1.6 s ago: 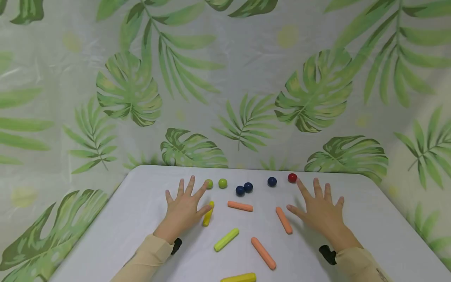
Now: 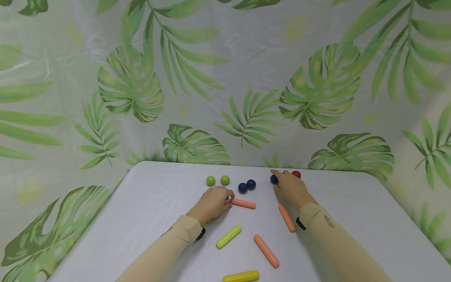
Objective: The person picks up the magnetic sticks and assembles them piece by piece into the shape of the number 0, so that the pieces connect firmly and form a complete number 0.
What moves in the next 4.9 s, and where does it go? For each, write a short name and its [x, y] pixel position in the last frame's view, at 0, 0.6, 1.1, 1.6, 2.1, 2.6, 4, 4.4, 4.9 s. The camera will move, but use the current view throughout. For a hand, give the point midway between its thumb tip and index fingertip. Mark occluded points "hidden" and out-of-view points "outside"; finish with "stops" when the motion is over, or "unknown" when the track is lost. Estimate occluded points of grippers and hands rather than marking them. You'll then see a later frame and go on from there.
dark blue magnetic ball: [275, 179] [275, 180] [274, 187] [270, 193] [267, 197] stops
left hand: [236, 200] [238, 201] [238, 199] [239, 196] [241, 195] [241, 196] [244, 197] stops
right hand: [275, 178] [276, 180] [274, 186] [271, 193] [269, 197] [268, 198] [267, 200] [264, 199] [262, 199]

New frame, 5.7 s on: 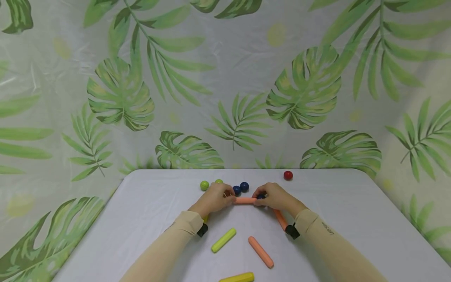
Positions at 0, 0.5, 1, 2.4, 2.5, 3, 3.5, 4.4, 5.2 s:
dark blue magnetic ball: [237, 190] [237, 190] [236, 191] [234, 191] [233, 191] [228, 194] [225, 198] stops
left hand: [238, 197] [236, 187] [239, 187] [238, 189] [237, 189] [233, 192] [230, 196] stops

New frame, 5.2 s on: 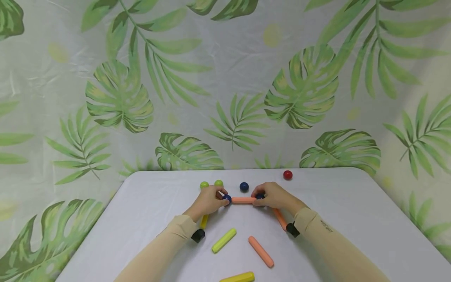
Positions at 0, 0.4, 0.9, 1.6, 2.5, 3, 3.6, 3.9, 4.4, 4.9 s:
yellow magnetic stick: [205, 221] [205, 221] [204, 216] [203, 216] [203, 216] [204, 215] [212, 213] [217, 214] [221, 214] [222, 214]
left hand: [231, 198] [226, 196] [212, 204] [211, 212] [210, 212] [210, 212] [218, 209] [222, 210] stops
right hand: [255, 201] [247, 198] [235, 196] [229, 196] stops

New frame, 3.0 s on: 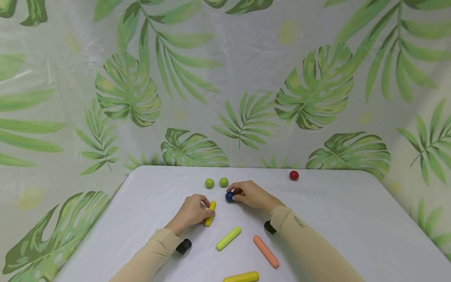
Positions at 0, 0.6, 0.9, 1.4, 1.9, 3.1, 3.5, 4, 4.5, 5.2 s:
yellow magnetic stick: [210, 213] [218, 212] [224, 213] [227, 213] stops
lime green magnetic stick: [229, 238] [229, 238] [229, 238] [229, 238] [229, 238] [229, 238] [229, 239] [238, 252] [241, 257] [240, 260]
left hand: [216, 210] [223, 208] [228, 208] [231, 208] [231, 208] [229, 217] [231, 243] [238, 259] [242, 265] [232, 233]

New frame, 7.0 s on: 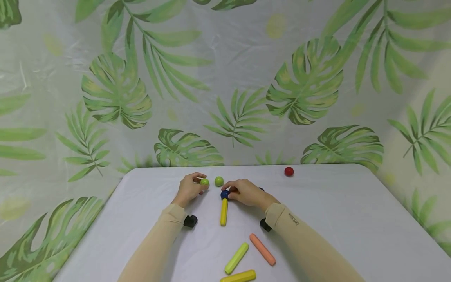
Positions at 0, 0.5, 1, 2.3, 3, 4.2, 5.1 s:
lime green magnetic ball: [204, 183] [205, 184] [205, 189] [212, 225] [219, 233] [230, 230] [231, 229]
left hand: [211, 181] [211, 183] [209, 189] [217, 225] [223, 234] [223, 227] [236, 228]

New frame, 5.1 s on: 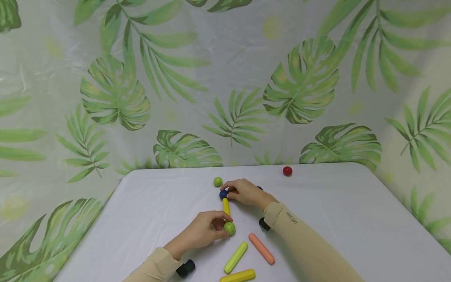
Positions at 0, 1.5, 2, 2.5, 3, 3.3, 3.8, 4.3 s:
lime green magnetic stick: [236, 257] [236, 257] [233, 262] [238, 272] [239, 264] [236, 260] [232, 253] [223, 253]
yellow magnetic stick: [237, 277] [237, 277] [237, 277] [249, 279] [253, 278] stops
right hand: [228, 192] [239, 249] [238, 259] [240, 270] [242, 265] [237, 260] [234, 253] [225, 252]

